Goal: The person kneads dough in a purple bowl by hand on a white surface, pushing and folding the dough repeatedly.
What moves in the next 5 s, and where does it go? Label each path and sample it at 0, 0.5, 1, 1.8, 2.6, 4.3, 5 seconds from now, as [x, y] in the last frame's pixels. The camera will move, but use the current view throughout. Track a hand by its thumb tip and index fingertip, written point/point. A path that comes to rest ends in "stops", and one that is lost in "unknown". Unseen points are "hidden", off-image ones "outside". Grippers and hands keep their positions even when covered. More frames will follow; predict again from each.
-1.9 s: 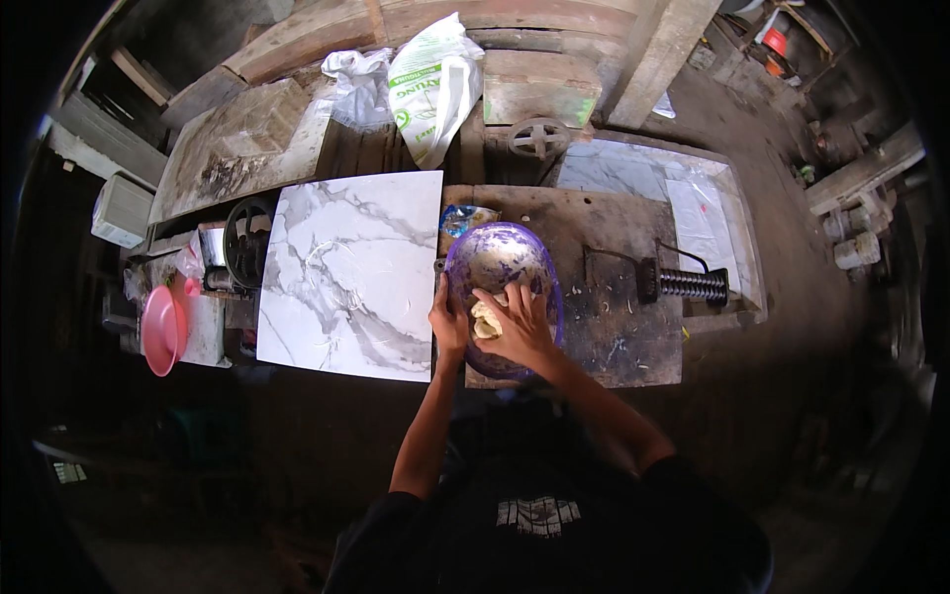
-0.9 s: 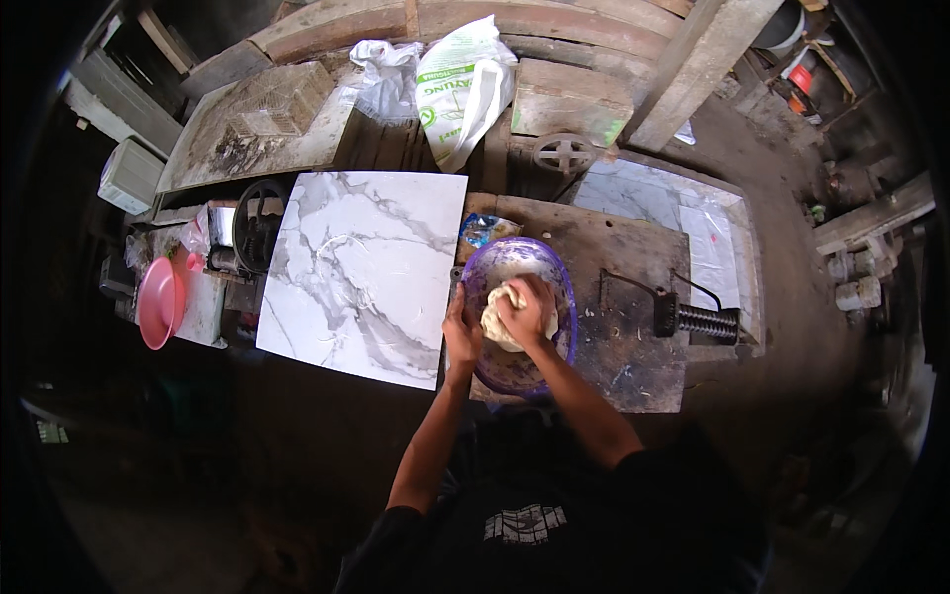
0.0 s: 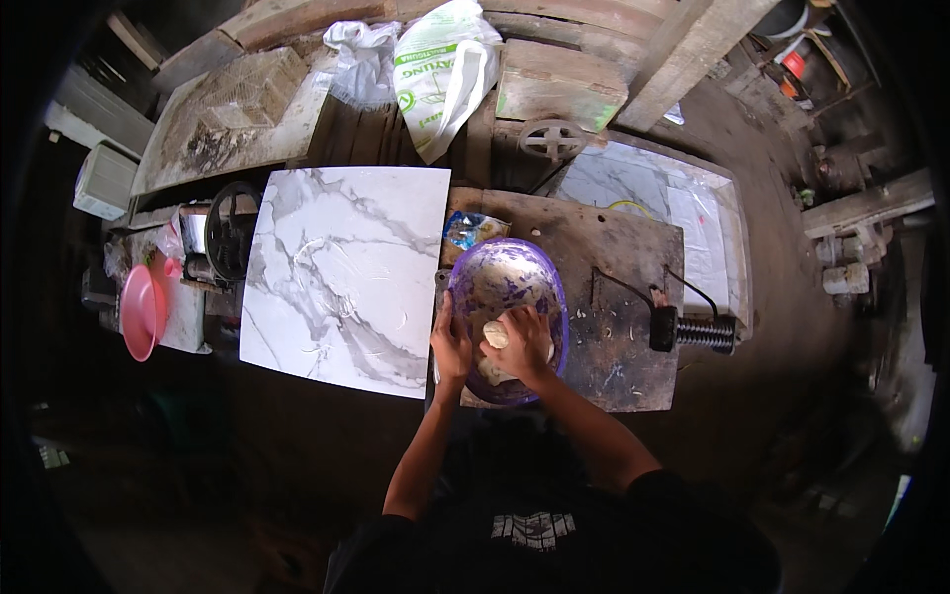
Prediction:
large lump of pale dough: [511, 340] [503, 296] [506, 299] [514, 339] [500, 315] [493, 328] [510, 345]
left hand: [453, 322]/[447, 296] [451, 297]/[447, 267] [446, 286]/[439, 260] [463, 360]/[456, 336] [449, 299]/[443, 274] [445, 288]/[438, 264] [462, 340]/[452, 317]
right hand: [487, 348]/[502, 330] [496, 269]/[512, 258] [484, 322]/[506, 306] [490, 315]/[502, 307] [494, 317]/[507, 318] [478, 334]/[492, 311] [482, 334]/[490, 324]

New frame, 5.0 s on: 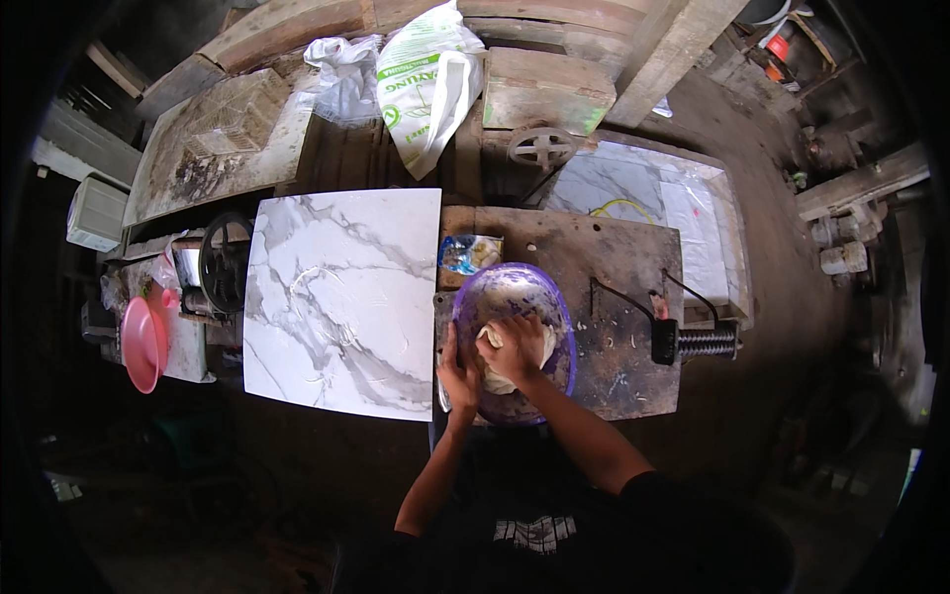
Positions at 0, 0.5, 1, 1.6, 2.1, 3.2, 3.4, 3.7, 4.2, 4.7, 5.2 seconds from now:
large lump of pale dough: [512, 352] [495, 299] [503, 331] [516, 355] [508, 338] [490, 298] [500, 319] [504, 318] [494, 285] [488, 295] [517, 334]
left hand: [464, 350]/[453, 328] [455, 315]/[445, 293] [439, 291]/[427, 270] [453, 337]/[440, 316] [461, 354]/[452, 331] [448, 318]/[435, 297] [458, 349]/[445, 326] [464, 360]/[452, 337] [448, 304]/[438, 280] [436, 299]/[419, 273] [459, 326]/[444, 304]
right hand: [484, 343]/[491, 332] [470, 269]/[476, 264] [473, 341]/[490, 311] [481, 363]/[493, 355] [469, 308]/[479, 313] [463, 311]/[475, 280] [475, 319]/[487, 298] [486, 299]/[494, 294] [506, 263]/[513, 269] [465, 319]/[456, 295] [494, 353]/[500, 332]

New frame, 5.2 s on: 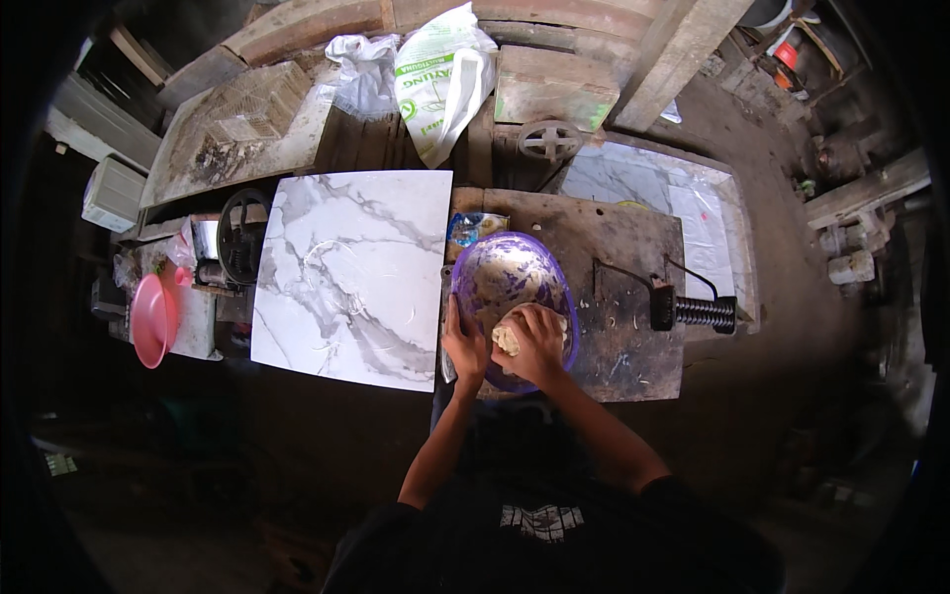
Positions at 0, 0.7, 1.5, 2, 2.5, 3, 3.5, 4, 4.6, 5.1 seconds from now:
large lump of pale dough: [524, 331] [515, 305] [511, 328] [514, 340] [500, 301] [515, 327] [525, 346] [506, 308] [520, 330] [524, 333]
left hand: [467, 322]/[454, 299] [462, 330]/[451, 302] [458, 316]/[444, 292] [466, 358]/[454, 335] [454, 305]/[442, 282] [459, 311]/[447, 288] [474, 354]/[460, 334] [453, 299]/[441, 278] [459, 313]/[446, 293] [478, 348]/[464, 326]
right hand: [501, 349]/[508, 329] [478, 283]/[493, 273] [494, 345]/[504, 322] [482, 321]/[494, 314] [479, 289]/[489, 279] [492, 332]/[503, 315] [489, 330]/[500, 326] [480, 306]/[484, 291] [484, 341]/[489, 320] [491, 304]/[499, 308]

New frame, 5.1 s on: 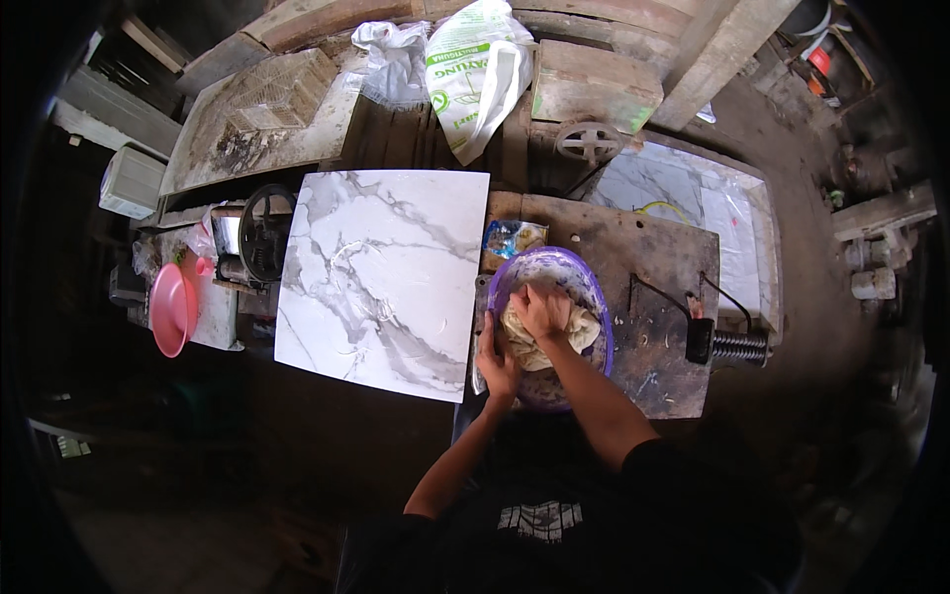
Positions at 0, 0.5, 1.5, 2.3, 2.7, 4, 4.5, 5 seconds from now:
large lump of pale dough: [549, 328] [544, 298] [530, 308] [522, 310] [521, 313] [519, 309] stops
left hand: [502, 341]/[490, 318] [531, 315]/[505, 273] [548, 321]/[533, 283] [553, 339]/[533, 288] [550, 325]/[540, 296] [561, 327]/[554, 302] [552, 329]/[550, 289] [551, 328]/[552, 296]
right hand: [517, 297]/[525, 301] [550, 313]/[555, 279] [537, 312]/[541, 299] [541, 328]/[535, 302] [542, 328]/[545, 312] [551, 324]/[553, 309] [573, 334]/[561, 293] [546, 328]/[550, 309]

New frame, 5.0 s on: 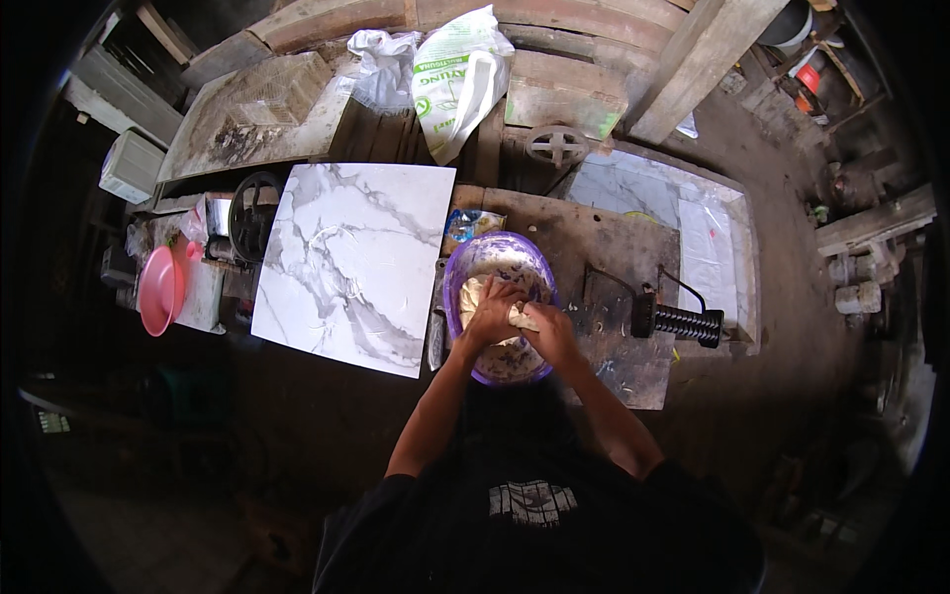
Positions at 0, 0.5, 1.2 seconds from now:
small piece of pale dough: hidden [543, 331] [479, 293]
left hand: [526, 335]/[528, 303] [535, 334]/[533, 309] [492, 285]/[507, 286]
right hand: [521, 333]/[524, 315] [540, 339]/[545, 335] [498, 324]/[504, 297]

